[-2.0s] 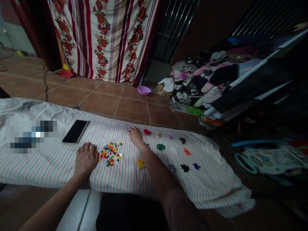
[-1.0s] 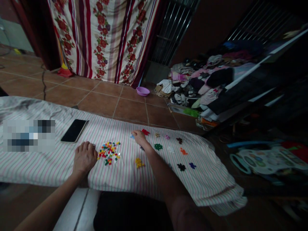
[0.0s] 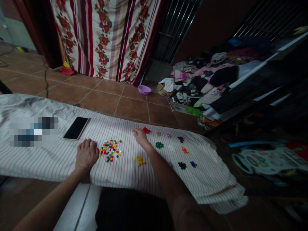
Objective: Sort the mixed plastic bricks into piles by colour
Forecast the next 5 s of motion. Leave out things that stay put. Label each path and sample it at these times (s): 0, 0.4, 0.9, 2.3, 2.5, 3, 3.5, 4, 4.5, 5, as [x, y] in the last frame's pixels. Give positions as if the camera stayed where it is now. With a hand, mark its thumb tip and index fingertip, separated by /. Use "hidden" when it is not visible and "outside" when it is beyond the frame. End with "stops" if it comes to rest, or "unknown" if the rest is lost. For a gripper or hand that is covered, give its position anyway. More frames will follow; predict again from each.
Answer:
left hand: [96, 147]/[95, 145] [96, 147]/[95, 145] [95, 153]/[94, 150] stops
right hand: [135, 133]/[131, 131] [137, 145]/[133, 142] [140, 179]/[137, 173] [152, 165]/[150, 160] [152, 166]/[151, 160] [169, 164]/[169, 160] [163, 163]/[161, 161] [162, 163]/[161, 161] [171, 162]/[168, 160] [178, 164]/[178, 162]

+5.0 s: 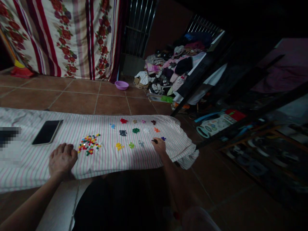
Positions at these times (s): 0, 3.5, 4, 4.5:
right hand: [153, 141]/[153, 140] [159, 142]/[157, 141] [157, 137]/[155, 136] [139, 133]/[137, 129]

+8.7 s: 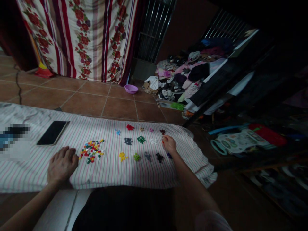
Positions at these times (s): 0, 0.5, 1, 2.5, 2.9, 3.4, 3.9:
right hand: [165, 139]/[162, 137] [133, 137]/[130, 134] [117, 135]/[114, 129] [115, 134]/[112, 131] [106, 146]/[103, 145] [106, 152]/[103, 149] [105, 151]/[105, 150]

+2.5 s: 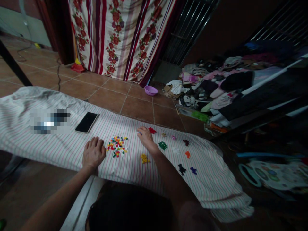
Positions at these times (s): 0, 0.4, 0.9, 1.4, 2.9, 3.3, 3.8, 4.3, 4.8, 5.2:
small white brick: [126, 151] [126, 151] [126, 150] [127, 149] [178, 150] [174, 152] hidden hidden hidden hidden
right hand: [138, 135]/[136, 132] [129, 145]/[126, 144] [128, 151]/[126, 147] [128, 149]/[128, 148] [181, 153]/[177, 150] [177, 155]/[173, 152] [175, 153]/[171, 150] [134, 153]/[132, 152] [123, 153]/[120, 152] [124, 151]/[121, 149]

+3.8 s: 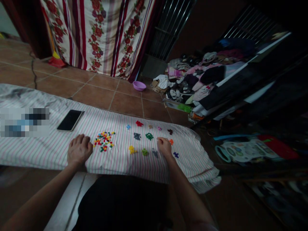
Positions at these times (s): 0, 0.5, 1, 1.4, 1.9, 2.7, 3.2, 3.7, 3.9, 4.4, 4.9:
small white brick: hidden hidden hidden hidden [109, 144] [116, 142] [144, 138] [166, 142] [164, 142] [163, 140] hidden
right hand: [160, 141]/[157, 139] [122, 146]/[119, 145] [111, 147]/[108, 146] [112, 145]/[109, 144] [110, 147]/[107, 146] [117, 143]/[115, 142] [144, 139]/[142, 138] [166, 144]/[164, 142] [166, 144]/[163, 142] [165, 143]/[163, 141] [158, 143]/[154, 141]

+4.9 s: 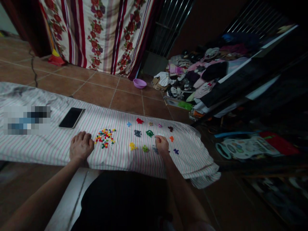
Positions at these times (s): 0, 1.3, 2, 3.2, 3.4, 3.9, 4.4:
small black brick: hidden hidden [110, 135] [114, 136] [117, 137] [130, 144] [168, 157]
right hand: [158, 140]/[155, 137] [112, 137]/[109, 138] [111, 135]/[110, 137] [115, 139]/[113, 136] [116, 139]/[115, 137] [131, 147]/[129, 144] [171, 160]/[168, 156]

